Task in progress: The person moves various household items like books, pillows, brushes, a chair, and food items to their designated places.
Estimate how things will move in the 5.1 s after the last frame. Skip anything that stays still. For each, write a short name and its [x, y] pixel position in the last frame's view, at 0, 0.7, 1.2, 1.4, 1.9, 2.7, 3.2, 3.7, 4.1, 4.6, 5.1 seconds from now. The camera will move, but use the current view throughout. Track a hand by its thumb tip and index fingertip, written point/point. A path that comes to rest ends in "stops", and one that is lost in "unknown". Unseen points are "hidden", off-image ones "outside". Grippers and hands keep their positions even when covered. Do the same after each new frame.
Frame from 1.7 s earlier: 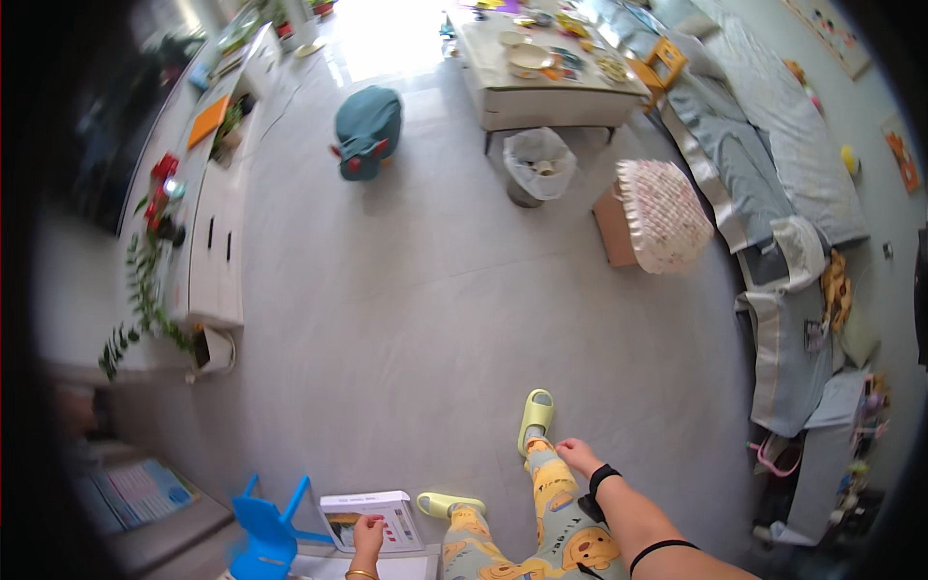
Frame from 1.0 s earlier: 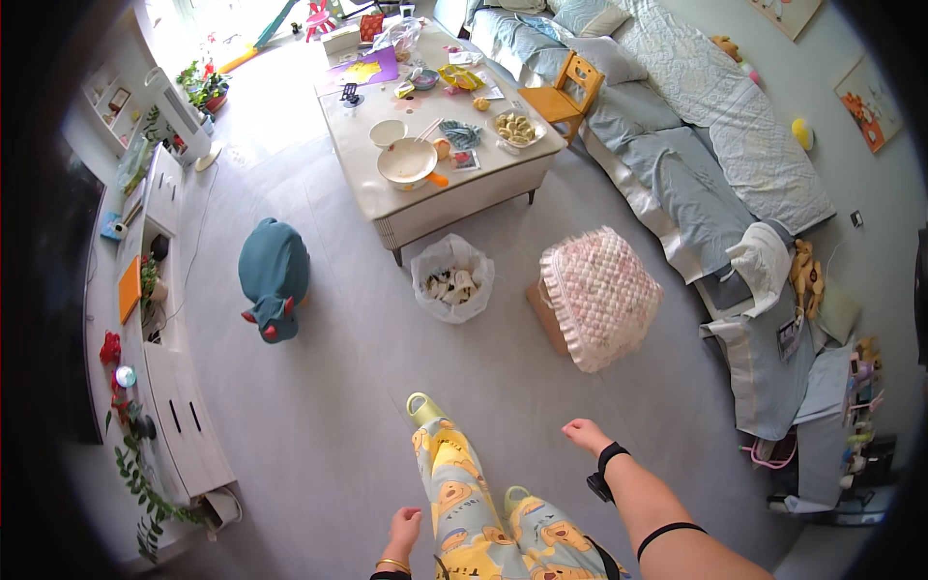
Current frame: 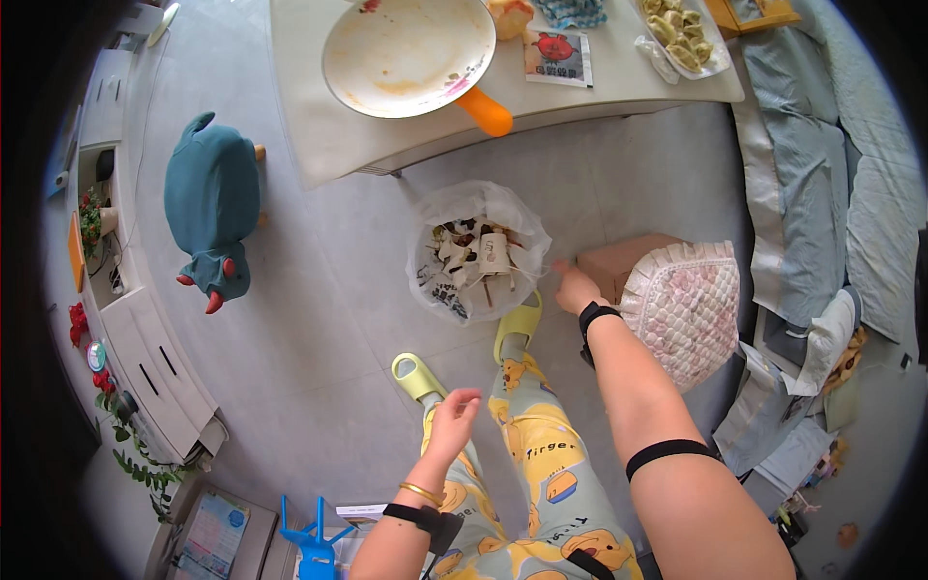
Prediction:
pair of pale pink chopsticks: outside outside outside outside outside outside outside outside outside outside [612, 116]
thin white string: hidden [524, 308] [479, 314] [482, 289] [477, 288] hidden hidden hidden hidden hidden hidden
left hand: [476, 400]/[478, 395] [503, 356]/[508, 357] [486, 327]/[474, 309] [477, 298]/[482, 269] [457, 282]/[461, 259] [421, 299]/[410, 293] [395, 348]/[384, 359] [341, 286]/[336, 280] [280, 239]/[282, 232] [330, 28]/[333, 32] outside
right hand: [562, 285]/[561, 268] [525, 330]/[531, 329] [489, 366]/[501, 370] [513, 328]/[518, 338] [497, 294]/[498, 298] [561, 299]/[561, 290] [534, 210]/[548, 228] [581, 24]/[581, 21] outside [649, 22]/[639, 45] [610, 161]/[598, 178]

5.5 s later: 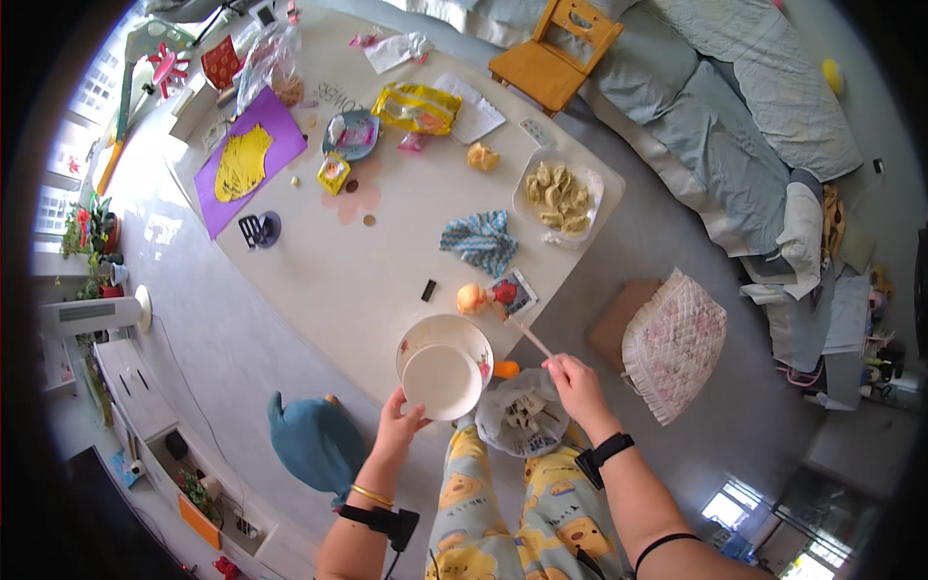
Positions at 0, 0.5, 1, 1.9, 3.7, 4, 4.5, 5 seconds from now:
white pan with orange handle: [445, 342] [445, 342] [450, 340] [447, 364] [427, 333] [399, 325] [383, 334] [368, 341]
small white bowl: [441, 381] [439, 372] [441, 372] [436, 402] [403, 377] [391, 378] [373, 386] [357, 393]
pair of pale pink chopsticks: [536, 342] [508, 334] [486, 310] [485, 333] [608, 247] [585, 231] [600, 223] [601, 214]
left hand: [423, 406]/[420, 385] [420, 389]/[411, 377] [380, 365]/[417, 354] [384, 388]/[421, 375] [400, 347]/[419, 329] [361, 350]/[375, 329] unknown
right hand: [555, 361]/[552, 364] [522, 352]/[526, 348] [480, 325]/[474, 334] [481, 352]/[478, 358] [593, 235]/[581, 247] [573, 227]/[564, 234] [590, 213]/[581, 216] [585, 207]/[589, 216]

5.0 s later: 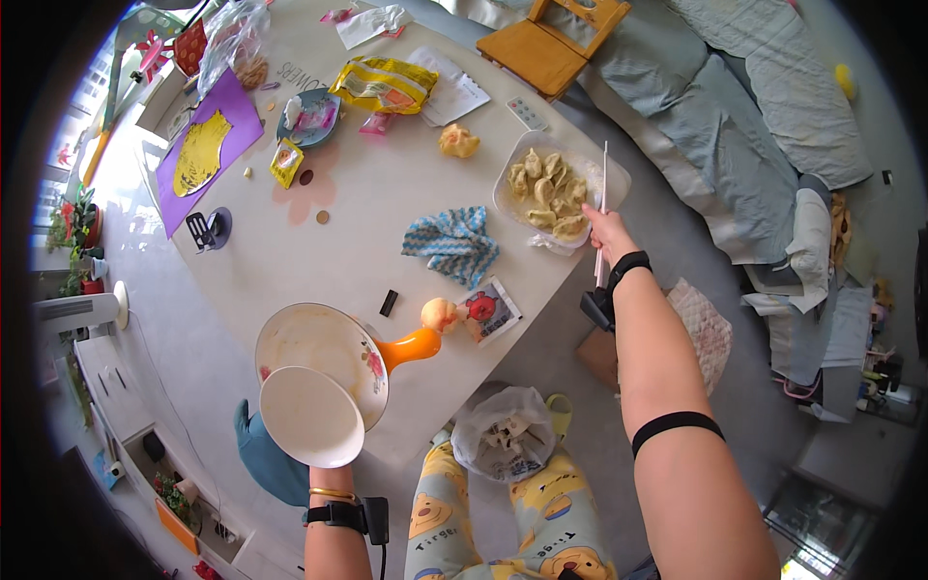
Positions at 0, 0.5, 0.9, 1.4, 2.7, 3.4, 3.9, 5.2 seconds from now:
white pan with orange handle: [323, 357] [325, 382] [402, 507] outside [791, 548] [799, 545] [799, 544] [788, 556]
small white bowl: [312, 416] [317, 449] [377, 568] outside [794, 544] [802, 541] [799, 542] [789, 554]
pair of pale pink chopsticks: [602, 213] [680, 275] [698, 479] outside outside outside [758, 577] [769, 574]
plastic container of dumplings: [550, 191] [627, 229] [674, 443] [704, 566] outside [761, 573] [772, 569] [779, 568]
left hand: [278, 391]/[287, 366] [272, 414]/[293, 379] [331, 515]/[406, 466] outside [799, 543]/[789, 546] [808, 539]/[799, 544] [805, 540]/[797, 544] [793, 552]/[786, 557]
right hand: [583, 203]/[587, 214] [656, 268]/[653, 270] [681, 472]/[681, 479] outside/[688, 579] outside [749, 579]/[748, 578] [761, 575]/[760, 575] [770, 572]/[770, 572]

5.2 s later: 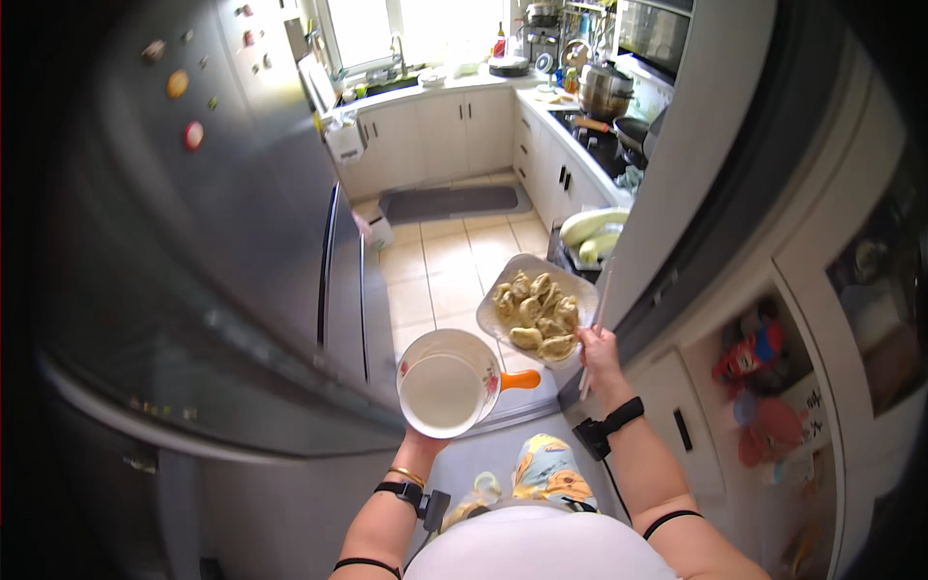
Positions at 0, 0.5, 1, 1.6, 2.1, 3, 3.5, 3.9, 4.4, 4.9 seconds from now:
white pan with orange handle: [451, 358] [391, 220] [397, 167] [419, 126] [432, 111] [465, 102] [470, 91] [453, 98] [405, 110] [398, 97]
small white bowl: [441, 394] [377, 237] [386, 174] [411, 128] [422, 108] [459, 98] [467, 90] [453, 100] [404, 114] [395, 99]
pair of pale pink chopsticks: [594, 333] [502, 165] [522, 137] [551, 128] [569, 120] [591, 134] [592, 142] [536, 92] [448, 83] [430, 76]
plastic container of dumplings: [536, 310] [455, 148] [493, 122] [532, 113] [558, 105] [592, 119] [595, 123] [587, 110] stops
left hand: [412, 367]/[461, 355] [366, 225]/[392, 218] [382, 168]/[400, 166] [411, 123]/[421, 126] [425, 105]/[432, 110] [462, 95]/[468, 101] [467, 85]/[474, 89] [443, 94]/[453, 96] [396, 109]/[403, 110] [388, 95]/[396, 96]
right hand: [578, 327]/[580, 337] [487, 165]/[488, 171] [511, 138]/[510, 142] [543, 126]/[544, 129] [564, 117]/[563, 119] [588, 132]/[589, 132] [595, 134]/[591, 138] [531, 90]/[529, 95] [443, 86]/[444, 90] [429, 78]/[428, 84]

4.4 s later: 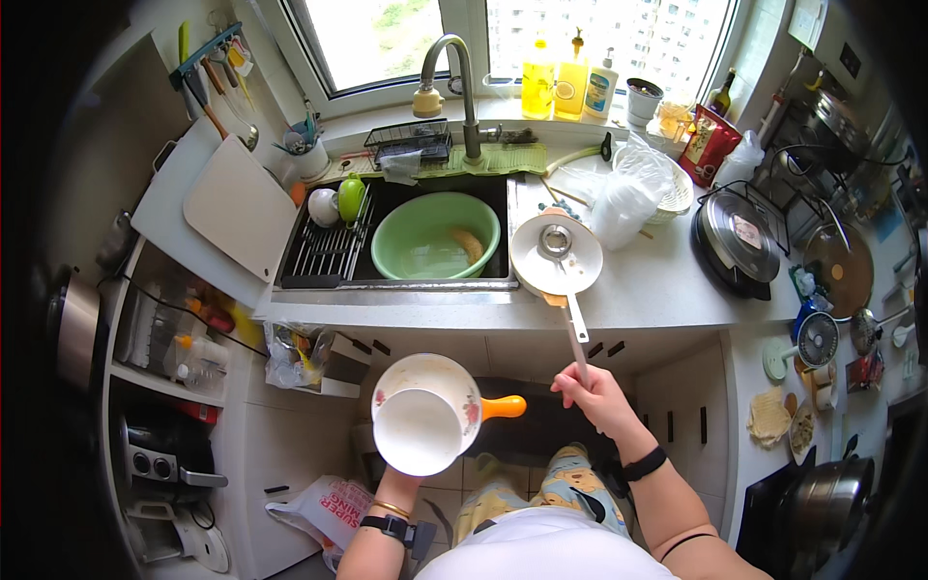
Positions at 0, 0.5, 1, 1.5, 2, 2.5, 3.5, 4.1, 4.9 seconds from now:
white pan with orange handle: [428, 389] [412, 339] [578, 242] [653, 268] [641, 267] [636, 267] [638, 274] [643, 313] [643, 313]
small white bowl: [418, 432] [393, 379] [584, 268] [664, 286] [660, 283] [654, 282] [658, 291] [674, 280] [664, 267]
pair of pale pink chopsticks: [580, 362] [531, 293] [673, 238] [731, 287] [717, 296] [713, 297] [711, 301] [707, 273] [677, 247]
left hand: [394, 408]/[421, 389] [369, 358]/[403, 340] [547, 252]/[577, 251] [635, 263]/[661, 275] [630, 278]/[642, 287] [619, 285]/[627, 290] [604, 292]/[606, 295] [639, 298]/[628, 281] [633, 279]/[610, 275]
right hand: [560, 379]/[558, 388] [524, 324]/[518, 322] [659, 269]/[648, 279] [711, 296]/[702, 302] [697, 301]/[688, 306] [692, 301]/[684, 306] [692, 304]/[684, 309] [703, 298]/[708, 298] [682, 270]/[683, 273]

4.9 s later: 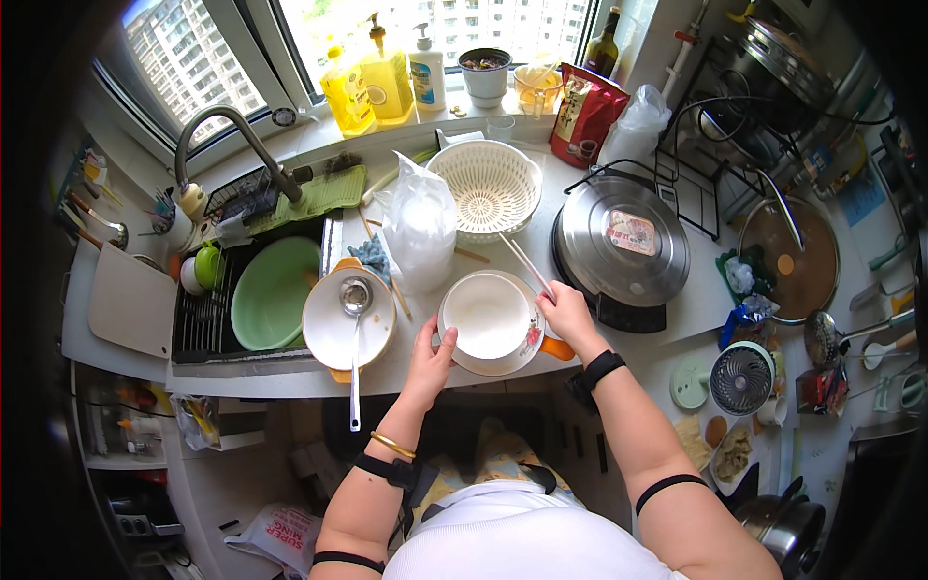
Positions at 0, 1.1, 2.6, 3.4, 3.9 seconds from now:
pair of pale pink chopsticks: [529, 270] [524, 311] stops
clear plastic bag of disposable containers: [420, 225] [420, 225] [645, 123] [617, 146] [631, 136]
left hand: [452, 329]/[440, 317] [439, 346]/[425, 330] [390, 360]/[385, 337] [403, 352]/[393, 332] [398, 357]/[390, 337]
right hand: [541, 296]/[546, 297] [547, 323]/[533, 301] [656, 73]/[647, 79] [623, 116]/[631, 105] [535, 234]/[516, 211]

